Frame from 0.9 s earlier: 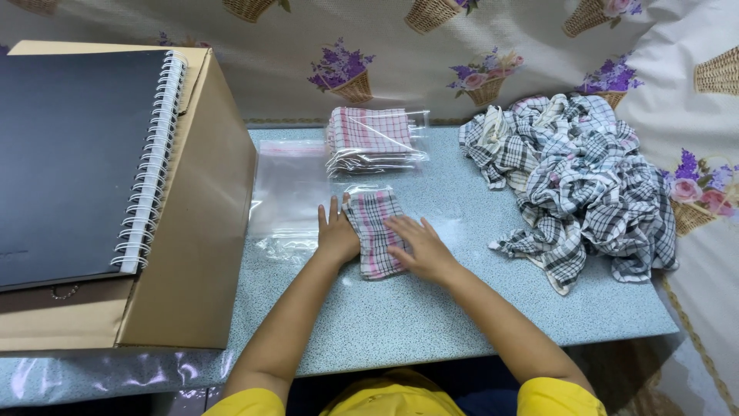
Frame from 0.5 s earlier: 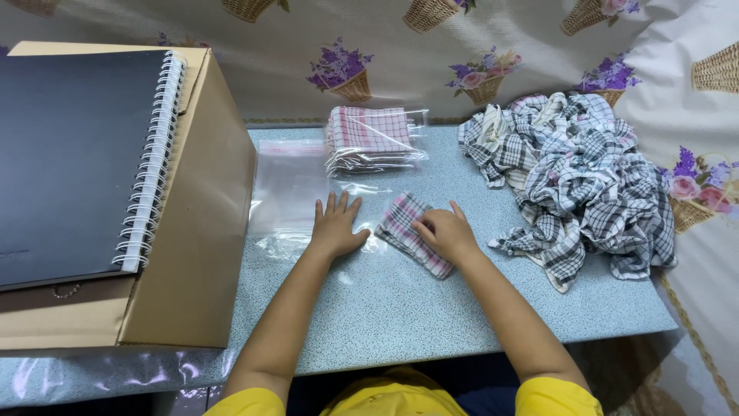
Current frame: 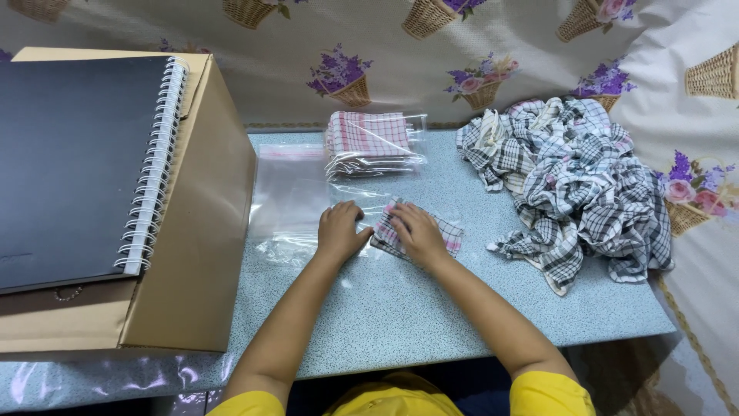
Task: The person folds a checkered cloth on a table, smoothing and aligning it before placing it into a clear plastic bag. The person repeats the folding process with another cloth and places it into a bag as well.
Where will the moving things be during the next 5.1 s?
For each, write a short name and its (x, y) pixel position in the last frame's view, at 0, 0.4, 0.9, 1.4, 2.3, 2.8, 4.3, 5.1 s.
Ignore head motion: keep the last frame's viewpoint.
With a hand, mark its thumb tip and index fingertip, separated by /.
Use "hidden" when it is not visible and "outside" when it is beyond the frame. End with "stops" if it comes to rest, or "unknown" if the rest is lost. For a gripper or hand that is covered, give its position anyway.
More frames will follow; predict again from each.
folded checkered cloth with pink stripes: (417, 233) (413, 241) (405, 226) (411, 232) (395, 219) (402, 225) (364, 240) (336, 224)
clear plastic bag: (344, 222) (343, 221) (339, 219) (335, 224) (323, 213) (322, 197) (307, 206) (321, 213)
left hand: (371, 229)/(362, 218) (363, 228)/(358, 225) (361, 223)/(359, 224) (357, 219)/(363, 206) (356, 225)/(358, 219) (361, 222)/(367, 218) (345, 251)/(341, 248) (337, 249)/(333, 248)
right hand: (391, 218)/(388, 212) (399, 210)/(404, 206) (382, 202)/(379, 193) (380, 244)/(371, 227) (357, 239)/(354, 213) (369, 242)/(357, 233) (337, 247)/(325, 230) (306, 233)/(295, 212)

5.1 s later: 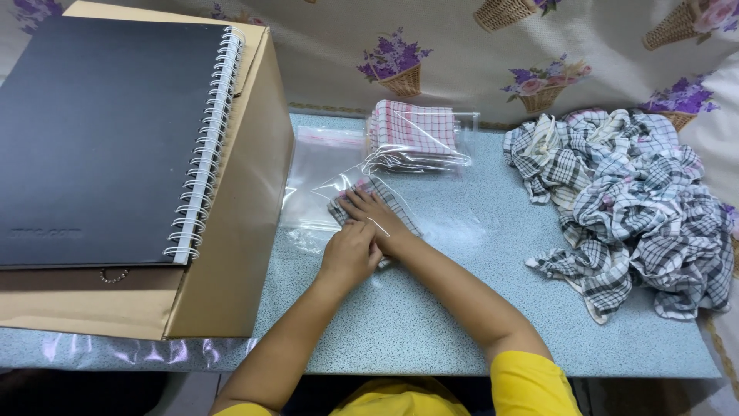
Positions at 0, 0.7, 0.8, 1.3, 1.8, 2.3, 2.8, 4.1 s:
clear plastic bag: (361, 208) (367, 215) (368, 216) (366, 218) (368, 218) (369, 217) (369, 218) (379, 218)
left hand: (373, 247)/(370, 245) (376, 251)/(372, 249) (377, 252)/(373, 250) (378, 252)/(375, 251) (378, 252)/(373, 251) (381, 255)/(375, 255) (383, 254)/(378, 253) (379, 232)/(365, 208)
right hand: (343, 226)/(333, 203) (358, 229)/(344, 209) (359, 233)/(344, 211) (344, 226)/(338, 199) (353, 231)/(345, 199) (350, 232)/(339, 202) (347, 228)/(337, 200) (400, 246)/(397, 229)

